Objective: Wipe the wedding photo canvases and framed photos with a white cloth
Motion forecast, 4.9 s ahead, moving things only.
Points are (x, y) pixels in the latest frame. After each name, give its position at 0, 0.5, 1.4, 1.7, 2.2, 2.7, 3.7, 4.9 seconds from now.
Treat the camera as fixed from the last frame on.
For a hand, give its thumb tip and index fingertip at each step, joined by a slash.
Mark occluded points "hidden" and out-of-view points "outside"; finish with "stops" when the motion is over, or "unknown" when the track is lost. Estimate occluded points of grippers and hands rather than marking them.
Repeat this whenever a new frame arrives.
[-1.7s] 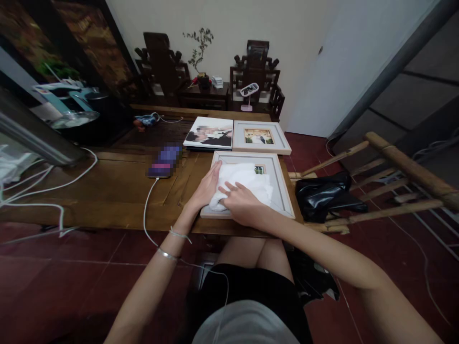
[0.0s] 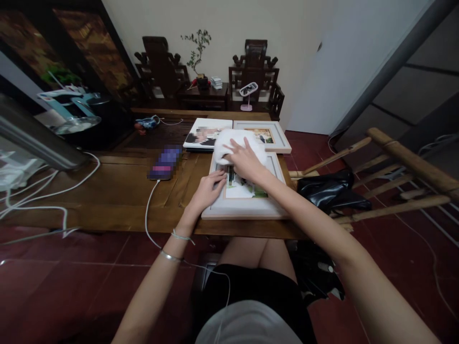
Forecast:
white cloth: (240, 147) (260, 151) (285, 198) (260, 199) (274, 151) (268, 168) (268, 162) (268, 182)
left hand: (227, 180)/(230, 177) (220, 181)/(230, 177) (223, 178)/(230, 174) (224, 179)/(230, 174) (223, 180)/(230, 174) (223, 180)/(224, 168) stops
right hand: (236, 162)/(224, 159) (256, 165)/(248, 165) (288, 216)/(268, 219) (258, 223)/(242, 220) (282, 168)/(263, 164) (264, 183)/(254, 181) (265, 176)/(253, 172) (267, 199)/(252, 197)

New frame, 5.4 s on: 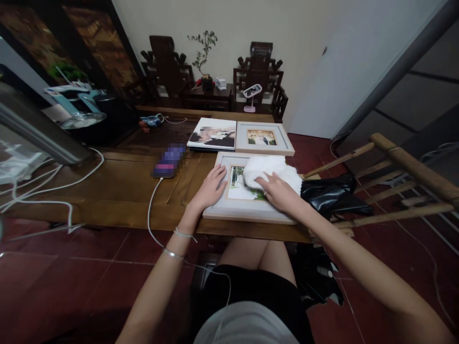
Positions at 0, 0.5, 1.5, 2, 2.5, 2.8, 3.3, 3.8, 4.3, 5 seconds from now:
white cloth: (272, 176) (276, 180) (270, 173) (261, 190) (263, 163) (265, 198) (259, 162) (257, 190) (245, 164) (239, 201)
left hand: (226, 181)/(230, 170) (227, 181)/(229, 170) (227, 181)/(228, 170) (227, 181)/(229, 170) (227, 181)/(229, 170) (227, 181)/(229, 170) (226, 180)/(229, 171) (224, 180)/(229, 170) (224, 174)/(222, 158) (218, 168)/(225, 167)
right hand: (269, 188)/(254, 181) (271, 192)/(259, 191) (266, 186)/(253, 185) (261, 208)/(247, 204) (259, 175)/(246, 173) (264, 216)/(249, 217) (261, 176)/(243, 175) (257, 207)/(243, 209) (237, 176)/(230, 176) (215, 221)/(217, 217)

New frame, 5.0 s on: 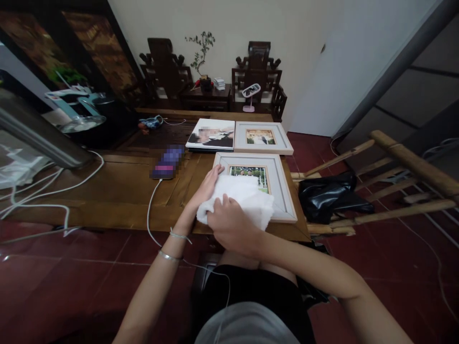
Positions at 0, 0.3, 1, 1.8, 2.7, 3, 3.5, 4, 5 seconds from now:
white cloth: (238, 201) (247, 204) (250, 194) (282, 160) (291, 164) (303, 207) (277, 163) (275, 178) (268, 173)
left hand: (216, 169)/(224, 167) (222, 174)/(226, 168) (223, 178)/(228, 171) (225, 180)/(230, 172) stops
right hand: (214, 221)/(216, 217) (223, 219)/(224, 216) (236, 217)/(232, 217) (279, 173)/(267, 167) (285, 178)/(279, 180) (303, 229)/(285, 229) (275, 177)/(261, 171) (273, 194)/(260, 192) (264, 189)/(249, 184)

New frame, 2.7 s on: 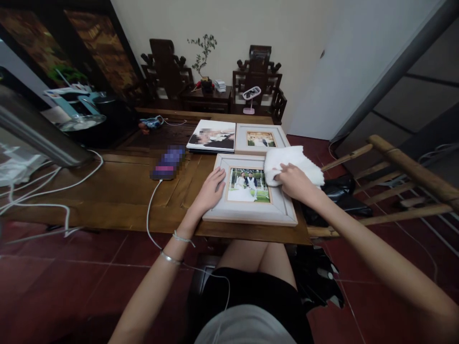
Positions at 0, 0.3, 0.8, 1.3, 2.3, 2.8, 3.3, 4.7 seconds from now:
white cloth: (292, 167) (304, 210) (278, 166) (276, 180) (269, 176) (260, 189) (262, 171) (243, 188)
left hand: (225, 182)/(229, 173) (226, 182)/(230, 172) (226, 182)/(229, 174) (226, 182)/(229, 174) (226, 182)/(229, 174) (226, 182)/(230, 174) (227, 182)/(230, 174) (215, 175)/(223, 162)
right hand: (286, 181)/(279, 183) (304, 232)/(285, 232) (276, 180)/(261, 173) (273, 197)/(260, 195) (265, 192)/(249, 186) (261, 208)/(242, 202) (257, 187)/(243, 183) (231, 210)/(224, 207)

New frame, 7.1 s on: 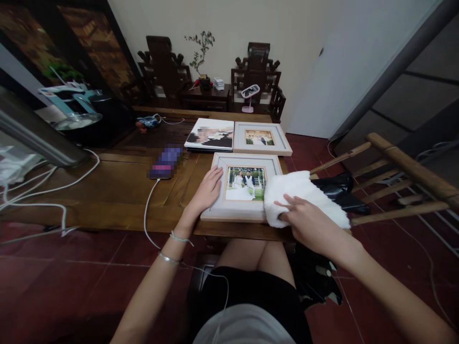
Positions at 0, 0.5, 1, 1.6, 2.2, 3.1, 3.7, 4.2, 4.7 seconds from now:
white cloth: (301, 200) (248, 192) (267, 161) (251, 172) (272, 196) (258, 191) (286, 194) (297, 194) (294, 202)
framed wedding photo with green garden: (246, 185) (246, 185) (246, 185) (246, 185) (246, 185) (246, 185) (247, 184) (224, 172) (261, 137)
left hand: (221, 180)/(226, 171) (220, 178)/(226, 172) (222, 181)/(226, 172) (221, 177)/(225, 171) (222, 178)/(225, 172) (222, 181)/(226, 173) (221, 183)/(217, 177) (187, 181)/(189, 179) unknown
right hand: (295, 222)/(281, 221) (248, 210)/(229, 209) (262, 175)/(252, 175) (244, 183)/(233, 179) (268, 214)/(258, 216) (257, 210)/(244, 212) (298, 221)/(273, 217) (306, 219)/(288, 217) (312, 146)/(301, 149)

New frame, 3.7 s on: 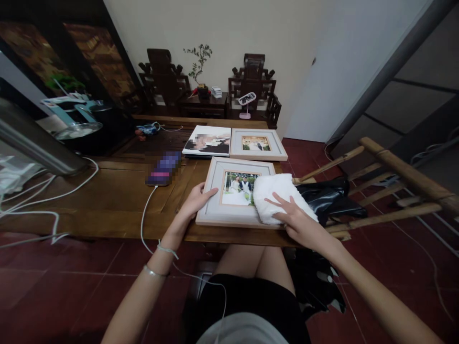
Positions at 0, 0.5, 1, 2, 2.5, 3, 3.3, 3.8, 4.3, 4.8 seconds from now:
white cloth: (281, 199) (292, 199) (287, 207) stops
framed wedding photo with green garden: (241, 190) (217, 179) (254, 145) (281, 133) (277, 136) (275, 138) (273, 139) (262, 149) (257, 144) (256, 143)
framed wedding photo with golden arch: (256, 143) (256, 143) hidden hidden (242, 124) (227, 177) (225, 198) stops
left hand: (218, 188)/(214, 183) (184, 187)/(187, 186) unknown
right hand: (294, 226)/(269, 222) (302, 224)/(284, 222) (304, 152)/(294, 155) (313, 148)/(315, 141) unknown

